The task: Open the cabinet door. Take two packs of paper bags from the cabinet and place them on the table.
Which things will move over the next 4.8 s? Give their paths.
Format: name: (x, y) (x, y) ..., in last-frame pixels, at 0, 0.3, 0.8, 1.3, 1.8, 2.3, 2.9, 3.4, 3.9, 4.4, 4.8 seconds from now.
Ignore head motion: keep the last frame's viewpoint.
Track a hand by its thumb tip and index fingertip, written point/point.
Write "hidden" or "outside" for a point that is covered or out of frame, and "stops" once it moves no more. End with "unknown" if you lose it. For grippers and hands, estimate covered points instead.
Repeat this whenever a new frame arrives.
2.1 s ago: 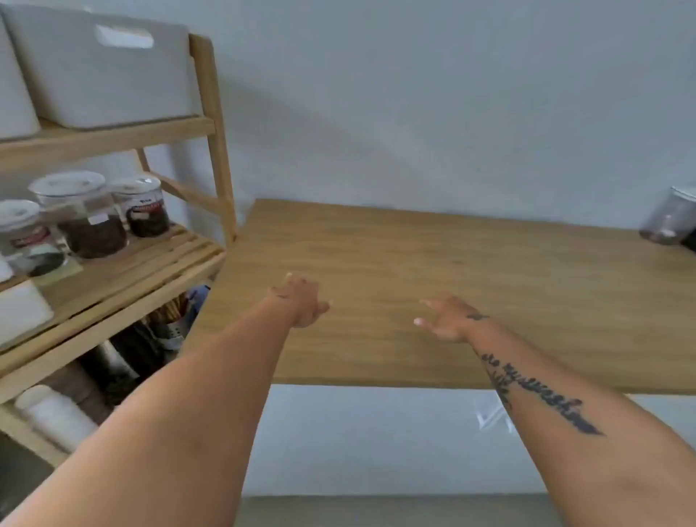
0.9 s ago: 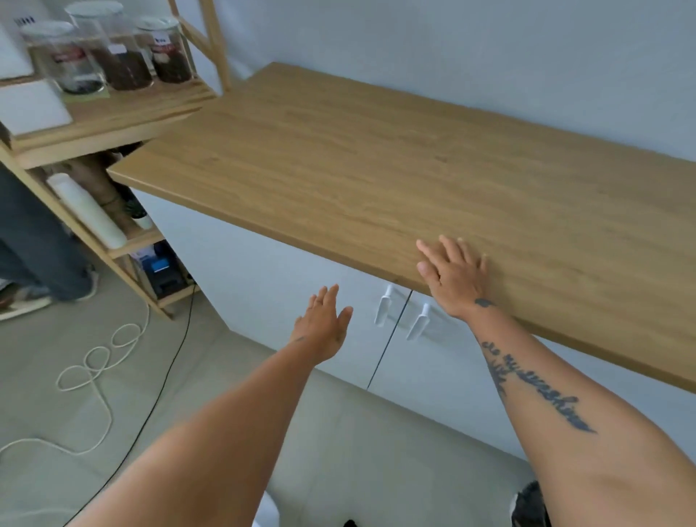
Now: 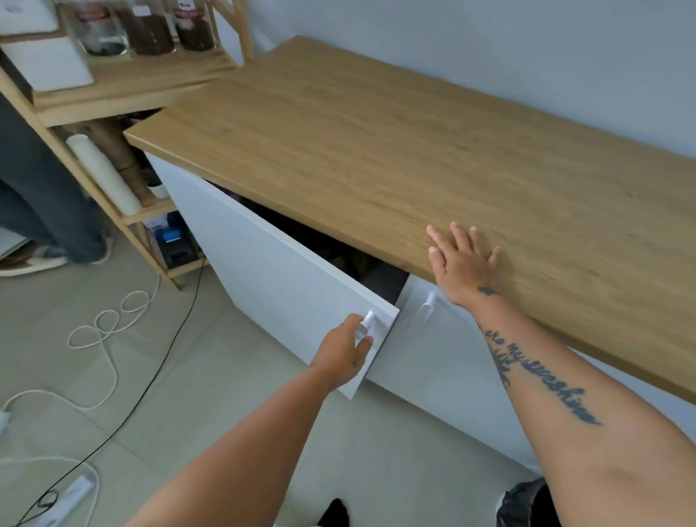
white cabinet door: (277, 283) (255, 304) (198, 335) (171, 336) (147, 344) (144, 288) stops
narrow striped pack of paper bags: hidden (334, 254) (334, 254) (334, 254) (334, 254) (334, 254) (334, 254) (334, 254) (334, 254) (335, 252) (311, 279)
left hand: (371, 334)/(365, 321) (342, 382)/(313, 387) (179, 495)/(139, 430) (82, 454)/outside (13, 438)/outside (126, 394)/(68, 356) (177, 316)/(176, 278) (239, 293)/(245, 262) (309, 253)/(311, 237) (317, 259)/(322, 245) (285, 301)/(291, 282)
right hand: (436, 247)/(432, 226) (362, 261)/(378, 230) (352, 286)/(370, 229) (303, 280)/(331, 226) (301, 287)/(331, 227) (315, 295)/(332, 237) (294, 323)/(317, 290) (315, 298)/(336, 283) (357, 255)/(376, 251) (341, 261)/(352, 258) (319, 305)/(332, 294)

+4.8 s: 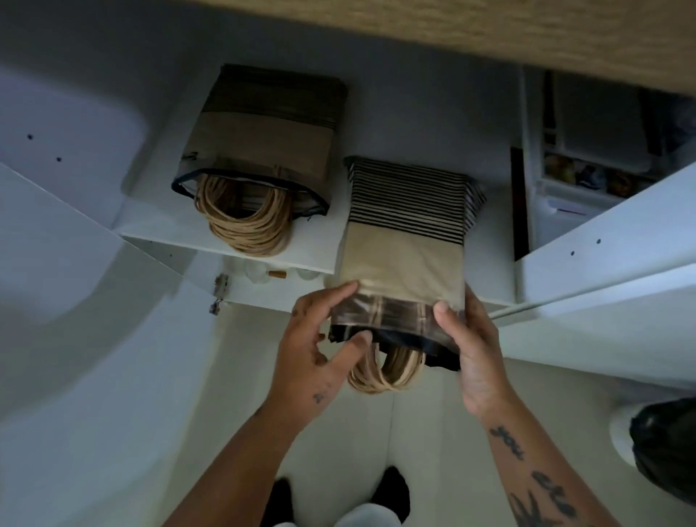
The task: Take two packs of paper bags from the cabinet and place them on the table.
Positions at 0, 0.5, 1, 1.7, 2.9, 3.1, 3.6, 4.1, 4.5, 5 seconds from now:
narrow striped pack of paper bags: (405, 261) (405, 289) (399, 468) hidden outside outside outside stops
left hand: (369, 333)/(365, 281) (371, 321)/(349, 262) (347, 495)/(325, 378) unknown
right hand: (430, 308)/(435, 271) (430, 339)/(439, 293) outside/(480, 439) unknown

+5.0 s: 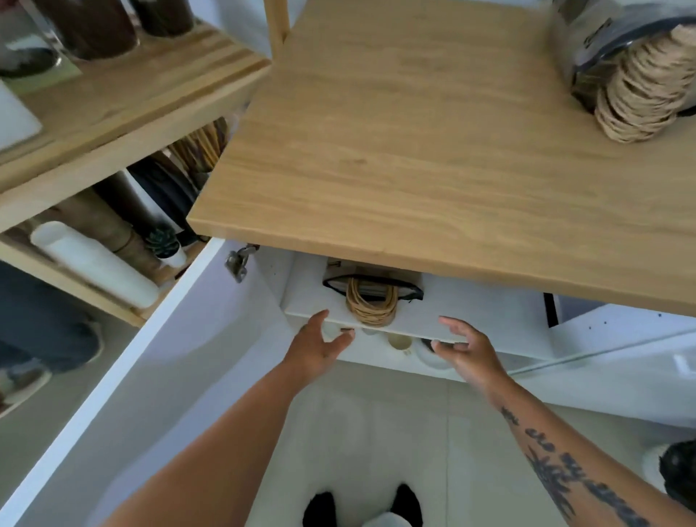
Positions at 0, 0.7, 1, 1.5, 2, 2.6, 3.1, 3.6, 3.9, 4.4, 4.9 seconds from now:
wide striped pack of paper bags: (374, 280) (371, 259) (369, 288) (369, 310) (373, 342) (447, 436) outside outside hidden (503, 174) (488, 61)
left hand: (352, 328)/(327, 306) (355, 282)/(345, 261) (355, 323)/(343, 300) (347, 331)/(332, 304) (351, 371)/(332, 326) (410, 484)/(395, 397) outside/(462, 409) outside/(510, 367) unknown
right hand: (432, 339)/(437, 315) (401, 293)/(409, 264) (406, 318)/(407, 304) (404, 337)/(412, 321) (411, 379)/(411, 344) (507, 526)/(500, 454) outside outside outside (596, 225)/(612, 173) (541, 91)/(542, 55)

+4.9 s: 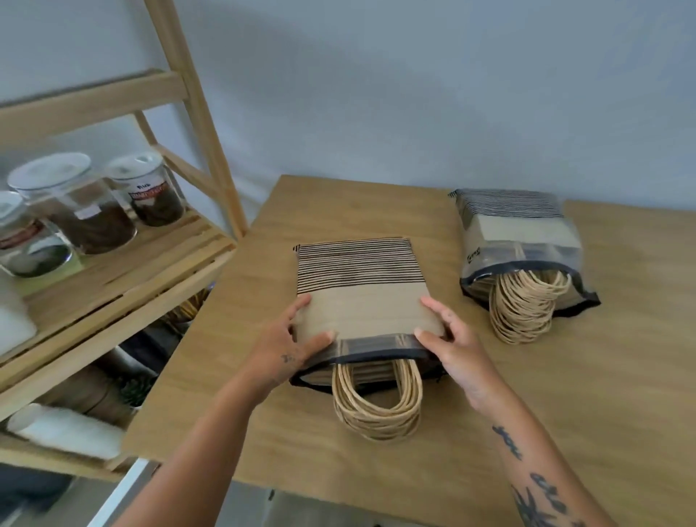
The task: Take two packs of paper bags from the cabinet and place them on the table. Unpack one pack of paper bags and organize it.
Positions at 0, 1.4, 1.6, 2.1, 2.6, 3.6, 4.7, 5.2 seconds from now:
wide striped pack of paper bags: (364, 310) (344, 281) (344, 282) (347, 284) (348, 286) (353, 287) (349, 256) (353, 252)
stack of brown paper bags: hidden (374, 336) (374, 335) (372, 330) (372, 326) (390, 350) (367, 313) (369, 345)
left hand: (336, 329)/(313, 287) (390, 297)/(394, 265) (391, 297)/(392, 265) (400, 293)/(400, 260) (398, 296)/(398, 257) (400, 299)/(398, 260) (390, 276)/(394, 247) (385, 272)/(390, 248)
right hand: (413, 327)/(416, 292) (416, 349)/(430, 331) (414, 338)/(432, 328) (424, 333)/(426, 330) (436, 353)/(435, 353) (472, 409)/(473, 400) (418, 310)/(421, 291) (428, 370)/(430, 352)

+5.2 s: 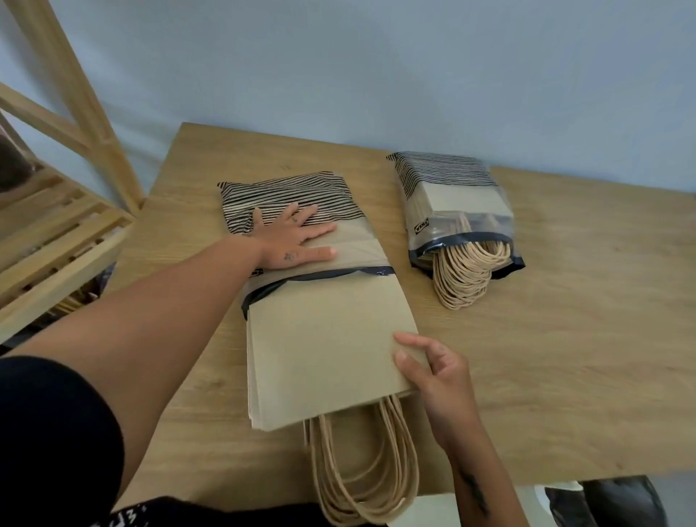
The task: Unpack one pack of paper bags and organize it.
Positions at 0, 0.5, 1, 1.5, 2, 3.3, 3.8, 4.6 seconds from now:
wide striped pack of paper bags: (304, 234) (299, 223) (292, 200) (284, 207) stops
stack of brown paper bags: (328, 337) (321, 338) (303, 299) (301, 341) (290, 358) (193, 277) (170, 243) (140, 231)
left hand: (335, 250)/(336, 221) (332, 283)/(329, 247) (324, 225)/(322, 212) (288, 281)/(253, 227) (258, 339)/(213, 268) (205, 297)/(172, 247) (160, 253)/(145, 214) (141, 195)/(148, 205)
right hand: (393, 355)/(395, 338) (369, 341)/(378, 304) (351, 316)/(357, 280) (358, 380)/(360, 322) (354, 410)/(359, 336) (209, 232)/(214, 187) (190, 178)/(151, 203) (148, 234)/(141, 218)

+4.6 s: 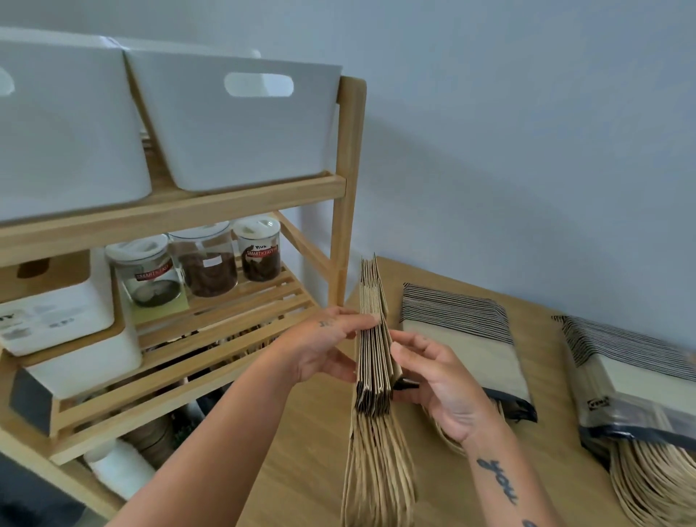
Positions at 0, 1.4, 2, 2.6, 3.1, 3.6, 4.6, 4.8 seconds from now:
stack of brown paper bags: (373, 342) (386, 346) (389, 346) (387, 345) (389, 343) (390, 344) stops
left hand: (382, 320)/(372, 323) (389, 318)/(376, 311) (388, 319)/(381, 317) (385, 320)/(377, 314) (388, 319)/(374, 312) (389, 318)/(376, 311) (397, 322)/(381, 312) (396, 323)/(388, 315)
right hand: (388, 350)/(376, 334) (397, 333)/(401, 337) (411, 343)/(413, 335) (420, 351)/(382, 333) (409, 341)/(399, 339) (389, 353)/(404, 338) (389, 354)/(405, 338) (395, 356)/(407, 336)

